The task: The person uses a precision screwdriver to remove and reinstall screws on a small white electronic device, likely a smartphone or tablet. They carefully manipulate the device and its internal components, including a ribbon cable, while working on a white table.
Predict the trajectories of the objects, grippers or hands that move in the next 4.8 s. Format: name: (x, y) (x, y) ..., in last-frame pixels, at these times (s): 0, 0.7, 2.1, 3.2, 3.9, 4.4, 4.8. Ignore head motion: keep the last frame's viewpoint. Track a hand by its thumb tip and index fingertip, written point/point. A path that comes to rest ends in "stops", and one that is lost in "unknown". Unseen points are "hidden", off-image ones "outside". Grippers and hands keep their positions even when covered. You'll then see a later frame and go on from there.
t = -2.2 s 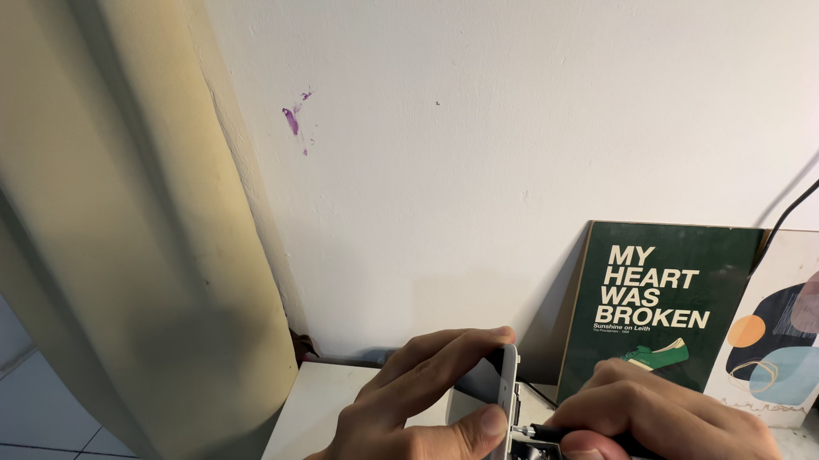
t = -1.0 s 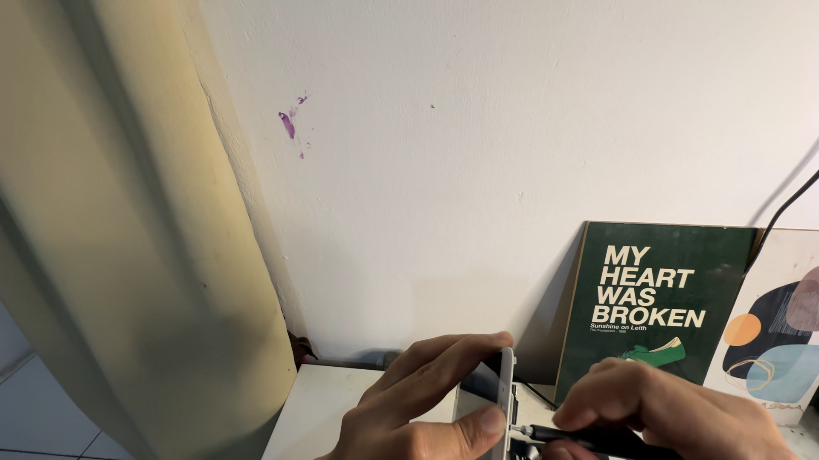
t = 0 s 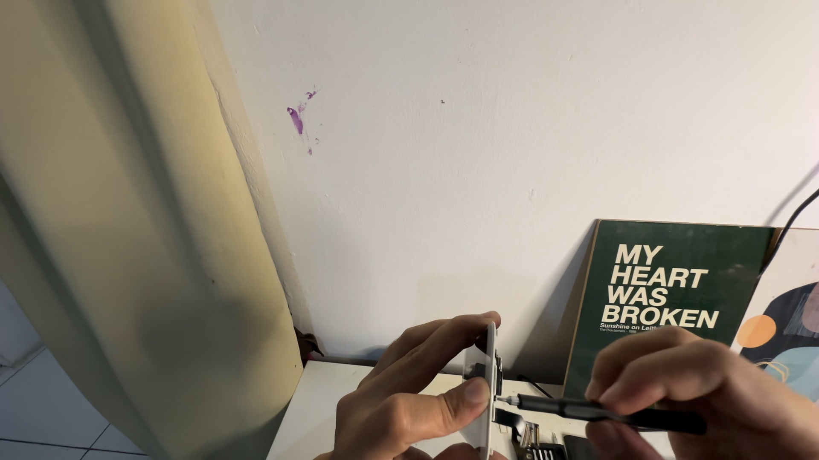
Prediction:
white phone screen assembly: (489, 396) (486, 395) (504, 409) (503, 406) (433, 334) (406, 459) outside
black precision screwdriver: (601, 413) (601, 414) (594, 400) (595, 405) (561, 320) outside outside
left hand: (502, 419)/(483, 383) (491, 389)/(485, 396) (525, 438)/(504, 421) (522, 421)/(500, 420) (410, 290)/(424, 266) (429, 416)/(433, 422) (434, 451)/(444, 401)
right hand: (595, 403)/(622, 383) (625, 387)/(635, 370) (543, 415)/(547, 411) (544, 416)/(548, 410) (568, 319)/(537, 328) outside outside

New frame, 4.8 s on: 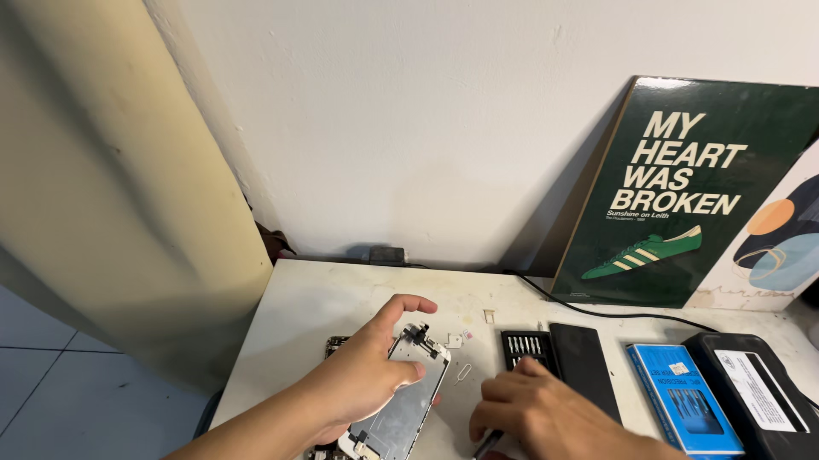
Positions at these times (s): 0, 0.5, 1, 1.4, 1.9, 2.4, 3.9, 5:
white phone screen assembly: (401, 401) (410, 401) (461, 373) (474, 376) (490, 338) (479, 333) (467, 316) (468, 317)
black precision screwdriver: (490, 441) (492, 447) (556, 316) (575, 309) (623, 326) (612, 319) (579, 319) (597, 338)
left hand: (424, 372)/(434, 320) (427, 370)/(447, 343) (489, 318)/(500, 322) (504, 324)/(518, 327) (535, 368)/(527, 357) (539, 345)/(521, 343) (500, 310)/(492, 312) (496, 311)/(488, 313)
right hand: (489, 447)/(486, 435) (478, 442)/(492, 441) (515, 319)/(517, 322) (528, 323)/(527, 326) (547, 367)/(566, 335) (543, 342)/(573, 323) (577, 334)/(586, 306) (564, 334)/(583, 316)

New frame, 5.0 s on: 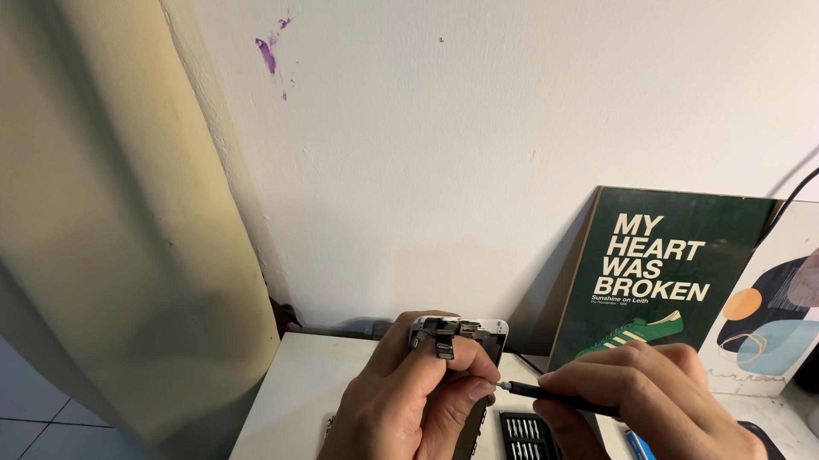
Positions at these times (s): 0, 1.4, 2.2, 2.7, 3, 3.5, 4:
white phone screen assembly: (461, 378) (465, 382) (464, 386) (469, 386) (470, 389) stops
black precision screwdriver: (576, 401) (573, 411) (576, 413) (569, 447) hidden hidden hidden
left hand: (485, 373)/(479, 375) (492, 379)/(494, 378) (494, 392)/(490, 385) (501, 404)/(486, 400) (505, 418)/(497, 407) (508, 431)/(497, 411) (513, 428)/(497, 413)
right hand: (547, 397)/(562, 380) (540, 398)/(553, 389) (543, 406)/(556, 393) (533, 417)/(546, 396) (529, 451)/(518, 424) (521, 438)/(541, 419) (524, 440)/(544, 414)

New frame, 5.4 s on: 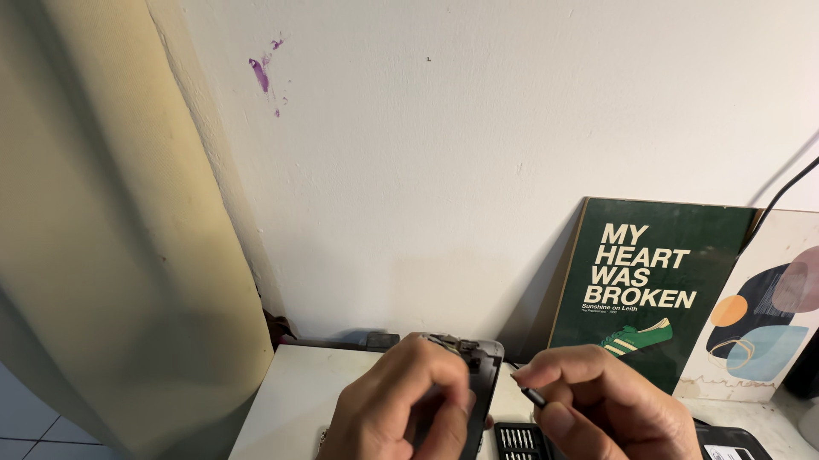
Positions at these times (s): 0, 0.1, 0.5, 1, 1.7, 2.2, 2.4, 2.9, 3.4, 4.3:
white phone screen assembly: (466, 396) (450, 396) (452, 397) (463, 410) (472, 419) (467, 417) stops
black precision screwdriver: (540, 402) (543, 396) (542, 398) (542, 429) (508, 447) (506, 441) (505, 441) (504, 441) (499, 438) (498, 438)
left hand: (458, 400)/(451, 402) (461, 382)/(423, 365) (471, 386)/(480, 350) (494, 416)/(490, 371) (475, 429)/(481, 384) (475, 423)/(481, 378) (472, 422)/(477, 376) (474, 423)/(481, 381) (472, 415)/(480, 374) (471, 413)/(475, 378)
right hand: (557, 406)/(545, 376) (568, 405)/(554, 375) (560, 407)/(547, 375) (557, 443)/(548, 401) (521, 458)/(522, 428) (518, 452)/(514, 413) (519, 451)/(514, 415) (522, 450)/(517, 413) (524, 456)/(513, 409) (519, 418)/(522, 434)

